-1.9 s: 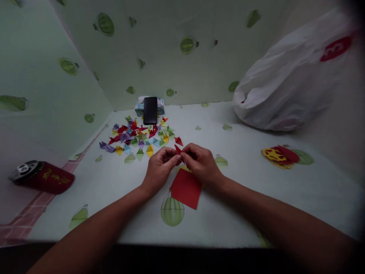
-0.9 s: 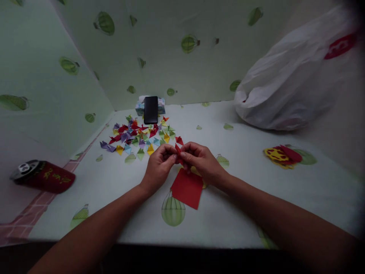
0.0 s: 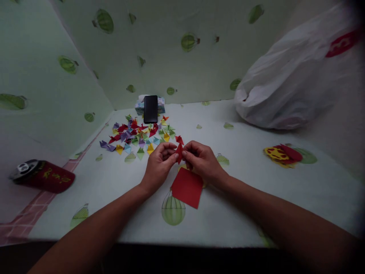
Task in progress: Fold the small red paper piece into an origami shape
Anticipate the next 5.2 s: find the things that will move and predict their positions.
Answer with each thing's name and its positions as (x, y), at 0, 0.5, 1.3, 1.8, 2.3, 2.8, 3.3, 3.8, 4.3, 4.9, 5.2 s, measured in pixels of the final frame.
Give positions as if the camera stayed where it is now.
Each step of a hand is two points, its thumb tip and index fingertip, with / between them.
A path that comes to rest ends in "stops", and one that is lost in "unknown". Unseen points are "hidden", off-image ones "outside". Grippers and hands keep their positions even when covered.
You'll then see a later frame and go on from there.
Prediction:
left hand: (181, 154)/(177, 149) (180, 152)/(179, 153) (179, 152)/(180, 151) (181, 156)/(183, 155) (181, 156)/(182, 157) (178, 155)/(179, 150) (179, 155)/(178, 154) (179, 155)/(179, 154) (176, 153)/(174, 154) (176, 151)/(178, 150) (175, 151)/(178, 151)
right hand: (182, 152)/(184, 157) (182, 150)/(186, 152) (181, 151)/(183, 152) (180, 152)/(183, 149) (181, 151)/(185, 149) (180, 154)/(183, 151) stops

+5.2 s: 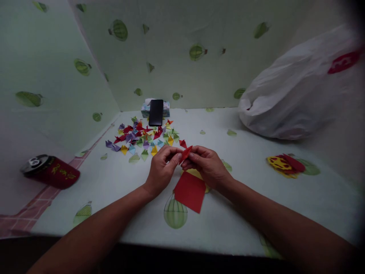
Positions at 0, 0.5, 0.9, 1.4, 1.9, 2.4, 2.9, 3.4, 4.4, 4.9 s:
left hand: (181, 154)/(184, 154) (185, 157)/(185, 155) (183, 156)/(184, 156) (186, 157)/(185, 158) (183, 155)/(181, 154) (186, 156)/(184, 156) (185, 157)/(183, 157) (188, 159)/(186, 160) (186, 157)/(181, 158) (182, 158)/(182, 159)
right hand: (187, 153)/(186, 155) (187, 153)/(186, 155) (186, 154)/(187, 158) (186, 154)/(188, 160) (188, 153)/(189, 161) (186, 158)/(187, 160) (189, 159)/(185, 161) (191, 157)/(190, 161) (185, 158)/(187, 164) (186, 155)/(187, 163)

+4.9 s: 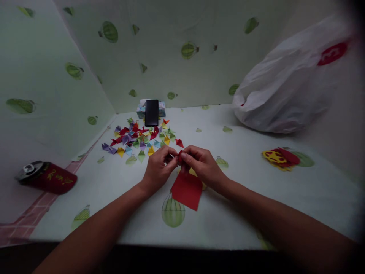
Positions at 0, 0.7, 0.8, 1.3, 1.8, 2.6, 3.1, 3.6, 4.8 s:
right hand: (180, 154)/(181, 162) (181, 154)/(183, 161) (181, 154)/(183, 161) (180, 153)/(182, 159) (181, 153)/(183, 159) (184, 152)/(188, 157) (184, 154)/(183, 149) (185, 155)/(184, 158) (189, 155)/(188, 161)

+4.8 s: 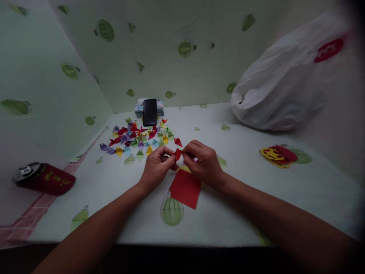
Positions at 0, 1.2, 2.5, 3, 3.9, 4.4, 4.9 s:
small folded red paper: (178, 155) (174, 152) (181, 161) stops
right hand: (187, 154)/(185, 159) (179, 159)/(174, 164) (181, 154)/(180, 156) (179, 156)/(181, 159) (180, 156)/(182, 160) (180, 156)/(179, 156) (182, 155)/(180, 156)

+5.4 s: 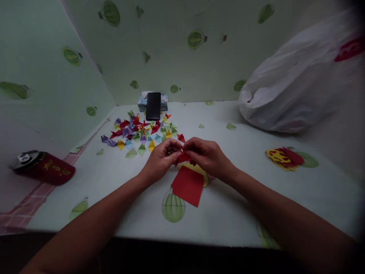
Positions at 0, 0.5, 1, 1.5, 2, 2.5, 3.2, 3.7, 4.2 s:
left hand: (184, 153)/(182, 149) (184, 153)/(182, 151) (184, 150)/(183, 152) (186, 156)/(182, 155) (184, 158)/(181, 157) (183, 158)/(181, 158) (182, 151)/(178, 152) stops

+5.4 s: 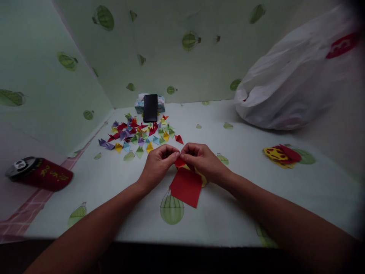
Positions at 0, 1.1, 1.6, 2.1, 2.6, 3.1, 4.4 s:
small folded red paper: (180, 161) (178, 157) (177, 158) (177, 161) (179, 161) (180, 158) (180, 152)
left hand: (180, 153)/(179, 155) (172, 149)/(170, 152) (172, 149)/(171, 152) (173, 151)/(172, 154) (174, 153)/(174, 156) (174, 154)/(172, 156) (180, 159)/(173, 155)
right hand: (179, 156)/(184, 159) (179, 151)/(185, 156) (178, 152)/(183, 157) (177, 157)/(182, 159) (182, 159)/(184, 163) (184, 157)/(187, 160) (181, 148)/(184, 149)

